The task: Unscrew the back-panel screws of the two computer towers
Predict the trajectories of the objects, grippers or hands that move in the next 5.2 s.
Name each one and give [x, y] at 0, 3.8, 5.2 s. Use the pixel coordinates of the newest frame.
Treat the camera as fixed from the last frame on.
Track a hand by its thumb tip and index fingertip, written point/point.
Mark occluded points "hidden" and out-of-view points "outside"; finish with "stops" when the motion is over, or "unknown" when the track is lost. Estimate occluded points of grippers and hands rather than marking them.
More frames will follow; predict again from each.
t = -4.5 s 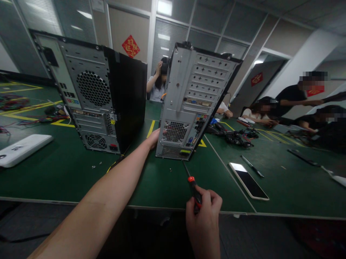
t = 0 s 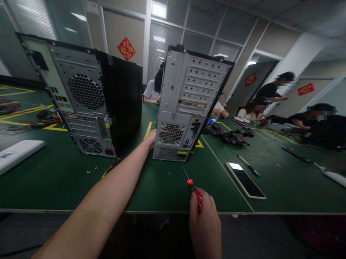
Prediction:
red and black screwdriver: [191, 186] [202, 191] [205, 205]
left hand: [165, 130]/[164, 128] [165, 130]/[165, 130] [172, 174]/[169, 170]
right hand: [194, 194]/[192, 189] [206, 201]/[204, 191] [215, 219]/[207, 204]

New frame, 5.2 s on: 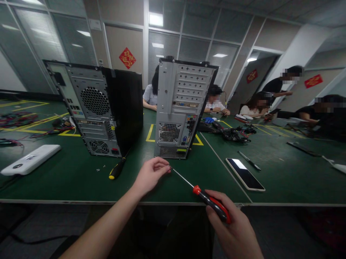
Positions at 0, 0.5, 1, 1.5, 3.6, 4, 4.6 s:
red and black screwdriver: [201, 194] [201, 196] [199, 197] [197, 192] [206, 178] [204, 176] [201, 174]
small silver screw: [171, 167] [168, 169] [166, 170] [167, 165] [189, 152] stops
left hand: [171, 168]/[169, 165] [168, 170]/[167, 168] [166, 170]/[166, 168] [168, 166]/[167, 162] [165, 128]/[164, 131] stops
right hand: [209, 204]/[203, 193] [210, 209]/[203, 195] [209, 206]/[201, 194] [204, 202]/[198, 191] [209, 185]/[209, 180] [206, 183]/[206, 177] [202, 181]/[203, 176]

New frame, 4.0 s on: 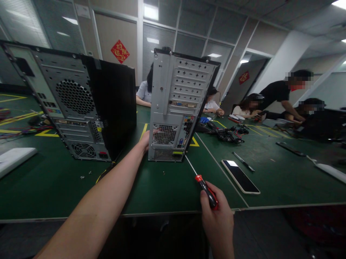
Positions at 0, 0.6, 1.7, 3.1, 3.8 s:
red and black screwdriver: [201, 182] [198, 179] [194, 176] stops
right hand: [203, 190]/[203, 183] [200, 188]/[200, 181] [195, 190]/[196, 180] stops

